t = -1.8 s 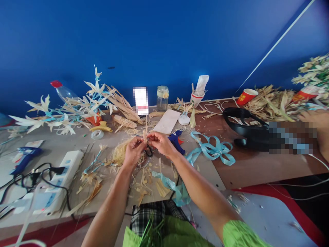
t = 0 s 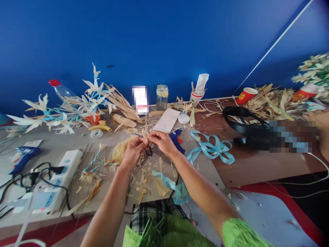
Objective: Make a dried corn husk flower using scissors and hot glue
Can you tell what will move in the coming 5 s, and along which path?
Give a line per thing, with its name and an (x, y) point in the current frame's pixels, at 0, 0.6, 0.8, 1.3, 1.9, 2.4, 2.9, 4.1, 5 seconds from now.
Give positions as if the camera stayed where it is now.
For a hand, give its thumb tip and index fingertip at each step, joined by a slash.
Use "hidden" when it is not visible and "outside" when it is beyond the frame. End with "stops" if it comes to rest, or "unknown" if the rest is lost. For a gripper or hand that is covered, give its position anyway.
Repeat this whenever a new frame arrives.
small corn husk flower piece: (144, 135) (144, 137) (145, 139) (147, 137) (149, 137) (144, 137) (146, 134) (147, 135) (131, 136)
left hand: (147, 142)/(145, 143) (147, 143)/(145, 143) (148, 144)/(146, 144) (151, 145)/(148, 146) (152, 146)/(149, 146) (149, 144)/(147, 146) (148, 141)/(146, 143) (150, 142)/(150, 145) (133, 135)/(131, 137)
right hand: (149, 138)/(148, 139) (149, 136)/(150, 139) (150, 137)/(151, 140) (149, 137)/(151, 141) (154, 131)/(156, 142) (148, 138)/(150, 141) (150, 135)/(152, 140) (150, 139)/(150, 143) (156, 138)/(153, 133)

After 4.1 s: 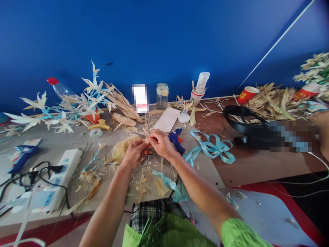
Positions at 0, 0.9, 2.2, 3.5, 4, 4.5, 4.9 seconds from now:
small corn husk flower piece: (147, 134) (131, 135) (128, 135) (129, 136) (133, 135) (135, 136) (142, 134)
black-handled scissors: (149, 149) (149, 149) (153, 136) (152, 137) (153, 134) (153, 134) hidden
left hand: (149, 141)/(150, 144) (133, 134)/(131, 136) (129, 134)/(126, 135) (130, 133)/(129, 135) (132, 134)/(130, 136) (137, 135)/(136, 138) (145, 139)/(144, 142)
right hand: (149, 138)/(150, 142) (156, 137)/(153, 132) (153, 141)/(154, 132) (158, 130)/(158, 126) (147, 145)/(146, 145) (146, 143)/(144, 144) (147, 138)/(145, 138)

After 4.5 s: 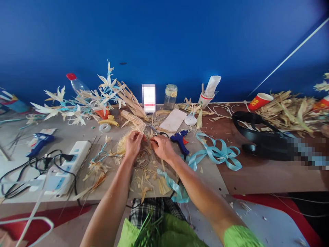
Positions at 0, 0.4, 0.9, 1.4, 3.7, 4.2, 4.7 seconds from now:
small corn husk flower piece: (142, 133) (148, 132) (152, 132) (153, 128) (147, 138) (158, 129) (167, 128)
left hand: (143, 132)/(143, 135) (151, 136)/(149, 140) (154, 139)/(151, 142) (144, 132)/(144, 135) unknown
right hand: (152, 142)/(150, 142) (153, 136)/(151, 136) (153, 138)/(153, 140) (155, 136)/(155, 138) (152, 140)/(148, 138) (161, 132)/(159, 133) (173, 127)/(171, 128)

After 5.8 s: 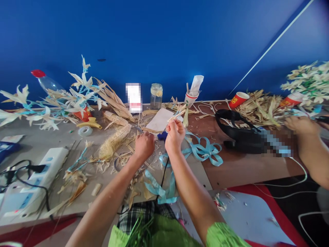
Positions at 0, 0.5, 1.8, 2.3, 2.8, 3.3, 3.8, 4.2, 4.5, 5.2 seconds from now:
small corn husk flower piece: (176, 117) (175, 117) (148, 129) (147, 128) (163, 120) (168, 119) (157, 122) (148, 129) (145, 132) (144, 131)
left hand: (154, 140)/(155, 142) (158, 150)/(160, 151) unknown
right hand: (172, 120)/(172, 123) (171, 120)/(170, 123) (147, 130)/(148, 133) (146, 131)/(146, 135) (162, 124)/(161, 125) (166, 122)/(165, 124) (154, 127)/(154, 129) (147, 132)/(148, 135) (145, 133)/(148, 137) (143, 133)/(146, 138)

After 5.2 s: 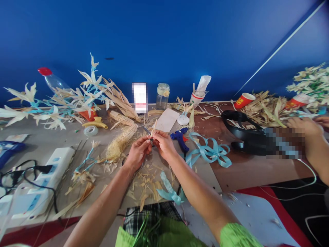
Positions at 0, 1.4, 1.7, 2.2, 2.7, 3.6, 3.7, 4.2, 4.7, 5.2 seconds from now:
small corn husk flower piece: (153, 131) (151, 131) (152, 131) (143, 129) (141, 128) (137, 127) stops
left hand: (152, 140)/(151, 138) (150, 141)/(149, 141) (150, 141)/(150, 141) (143, 138)/(142, 137) (142, 138)/(140, 136) (138, 137)/(136, 135) stops
right hand: (152, 133)/(155, 138) (152, 133)/(154, 137) (153, 133)/(154, 136) (152, 135)/(152, 138) (149, 142)/(146, 143) (151, 141)/(147, 141) (152, 140)/(148, 139) (159, 132)/(157, 134) (159, 130)/(159, 137) (158, 135)/(152, 137)

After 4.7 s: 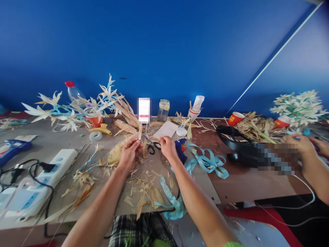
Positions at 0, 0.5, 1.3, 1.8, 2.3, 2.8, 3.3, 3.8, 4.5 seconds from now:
blue hot glue gun with orange trigger: (180, 148) (180, 148) (180, 148) (180, 148) (180, 148) (173, 146) (162, 145) (159, 149) (159, 149)
right hand: (160, 138)/(160, 144) (159, 143)/(153, 144) (157, 142)/(155, 140) (168, 137)/(168, 133) (175, 134)/(177, 135) unknown

